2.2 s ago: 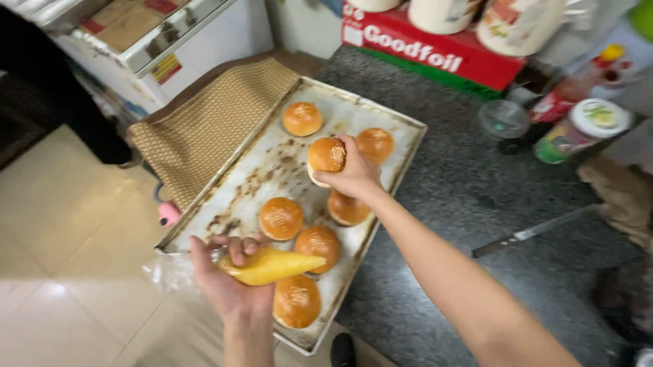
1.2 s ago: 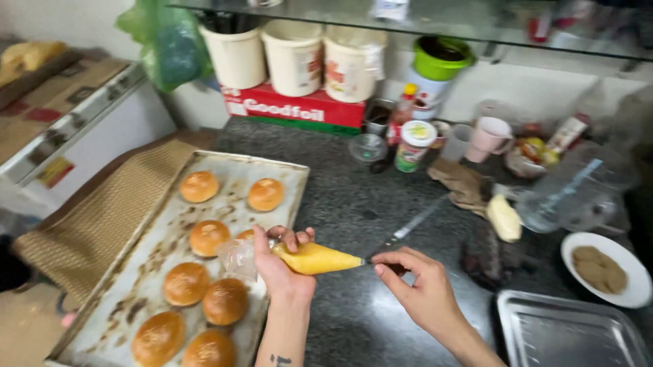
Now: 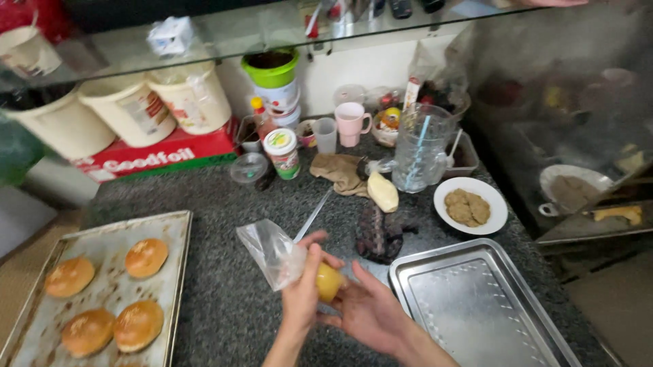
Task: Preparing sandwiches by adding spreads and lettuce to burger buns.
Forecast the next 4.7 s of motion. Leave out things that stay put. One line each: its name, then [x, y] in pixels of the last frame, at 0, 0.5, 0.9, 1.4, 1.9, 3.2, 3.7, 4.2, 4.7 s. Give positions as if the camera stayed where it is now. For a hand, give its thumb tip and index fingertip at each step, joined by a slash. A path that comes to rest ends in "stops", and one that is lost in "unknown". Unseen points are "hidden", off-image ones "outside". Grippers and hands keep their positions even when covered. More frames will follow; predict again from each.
piping bag of yellow spread: [311, 273] [403, 255] [419, 257] [465, 248] [498, 164] [455, 99] stops
long serrated knife: [310, 219] [310, 219] [310, 219] [310, 219] [310, 219] [310, 219] [310, 219] [302, 236] [298, 248]
left hand: [316, 249]/[323, 235] [417, 279]/[425, 273] [438, 289]/[441, 276] [419, 258]/[417, 236] [347, 233]/[348, 225] [416, 231]/[420, 205] [290, 268]/[279, 248] [289, 272]/[287, 263] [285, 284]/[273, 263]
right hand: [355, 263]/[314, 277] [443, 238]/[399, 247] [433, 262]/[427, 248] [465, 227]/[462, 246] [506, 131]/[496, 138] [390, 199]/[365, 192] [449, 202]/[418, 205] [471, 238]/[452, 237] [536, 284]/[521, 278]

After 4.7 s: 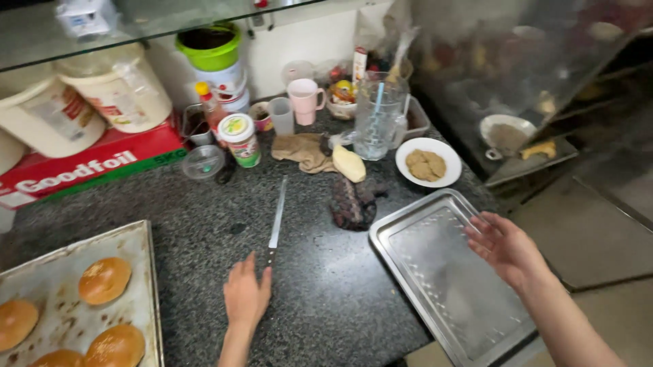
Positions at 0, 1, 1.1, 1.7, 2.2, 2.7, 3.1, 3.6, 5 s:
empty steel tray: [459, 280] [470, 277] [480, 276] [470, 252] stops
white plate with patties: [428, 163] [428, 163] [428, 163] [428, 163] [428, 163] [425, 164] [421, 167] [428, 172] [240, 215]
left hand: [269, 272]/[251, 255] [408, 279]/[394, 271] [416, 275]/[401, 267] [404, 256]/[387, 250] [380, 221]/[375, 217] [356, 215]/[350, 213] [351, 232]/[349, 227] [343, 259]/[339, 252] [153, 300]/[156, 289]
right hand: [495, 218]/[482, 217] [541, 276]/[534, 279] [557, 274]/[545, 276] [555, 238]/[550, 231] [484, 201]/[478, 194] [445, 182]/[443, 188] [440, 191]/[435, 186] [450, 191]/[446, 186] [274, 223]/[273, 219]

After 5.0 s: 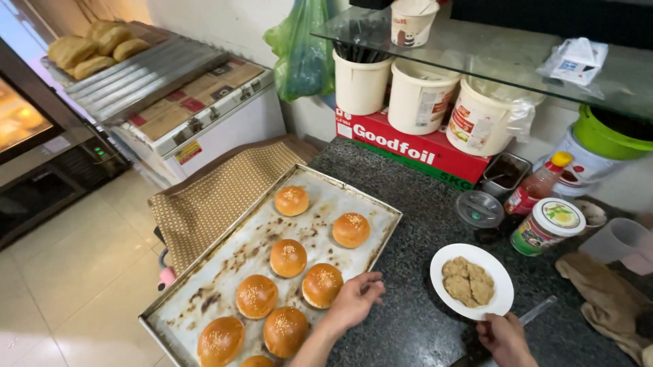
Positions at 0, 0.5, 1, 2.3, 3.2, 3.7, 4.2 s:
left hand: [378, 288]/[380, 278] [380, 316]/[378, 300] outside [182, 361]/[187, 349] outside outside outside
right hand: [487, 316]/[488, 311] [511, 304]/[501, 306] outside/[541, 357] [345, 336]/[343, 327] outside unknown

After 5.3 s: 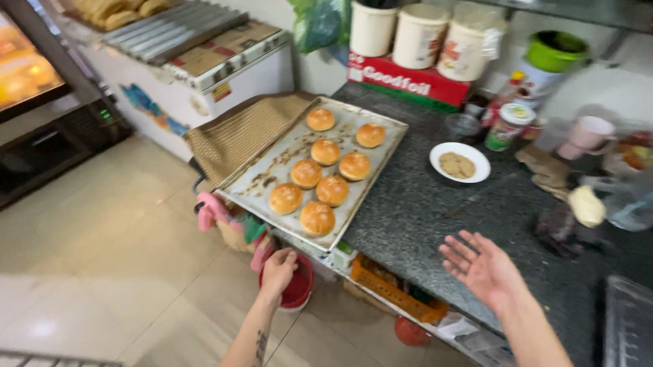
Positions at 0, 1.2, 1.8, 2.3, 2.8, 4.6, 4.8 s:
ridged metal baguette pan: [175, 31] [175, 31] [173, 36] [212, 64] [197, 48] stops
tray of bread rolls: [117, 10] [117, 10] [117, 10] [147, 27] [144, 28] hidden hidden
left hand: [293, 254]/[291, 251] outside/[6, 103] [24, 7]/[33, 12] [97, 22]/[102, 27] [97, 28]/[104, 35] [34, 15]/[35, 13] outside
right hand: [478, 232]/[465, 232] [144, 57]/[139, 59] [166, 32]/[184, 32] [206, 66]/[209, 78] [163, 26]/[169, 29] outside outside

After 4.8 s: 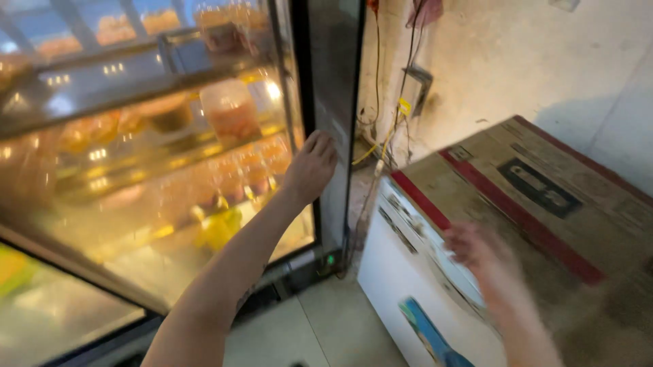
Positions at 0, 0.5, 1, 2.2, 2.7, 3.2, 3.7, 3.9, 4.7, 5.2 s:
sliding glass fridge door: [163, 143] [164, 154] [90, 199] [146, 137] [218, 138] hidden hidden hidden hidden hidden
yellow plastic bag of lettuce: [217, 228] [217, 228] [217, 228] [320, 249] [431, 319] outside hidden hidden hidden hidden
left hand: [334, 165]/[334, 155] [310, 160]/[312, 152] [193, 210]/[178, 186] [237, 199]/[236, 170] [298, 173]/[294, 136] [522, 335]/[542, 295] unknown
right hand: [474, 232]/[461, 223] [343, 193]/[335, 195] [247, 235]/[242, 239] [349, 242]/[329, 255] [509, 332]/[468, 329] unknown

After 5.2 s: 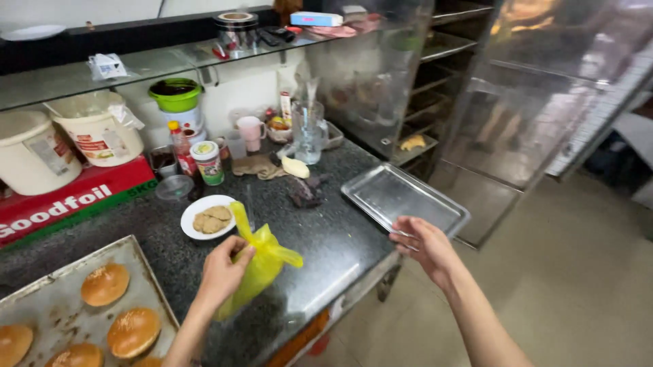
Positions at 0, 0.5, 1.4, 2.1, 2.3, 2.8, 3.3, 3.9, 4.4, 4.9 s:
yellow plastic bag of lettuce: [255, 267] [280, 199] [268, 170] [269, 169] [267, 164] [265, 171] [263, 155] [273, 178] [268, 180] [266, 175]
left hand: [250, 254]/[247, 250] [273, 195]/[271, 195] [258, 170]/[259, 170] [232, 178]/[233, 180] [247, 174]/[239, 178] [244, 171]/[244, 172] [253, 161]/[248, 152] [269, 192]/[260, 184] [269, 186]/[267, 178] [264, 196]/[260, 195]
right hand: [414, 220]/[399, 220] [359, 157]/[350, 161] [279, 162]/[275, 160] [295, 151]/[298, 154] [286, 152]/[280, 139] [276, 159]/[276, 157] [279, 139]/[276, 132] [280, 184]/[286, 186] [286, 197]/[288, 187] [275, 161]/[284, 167]

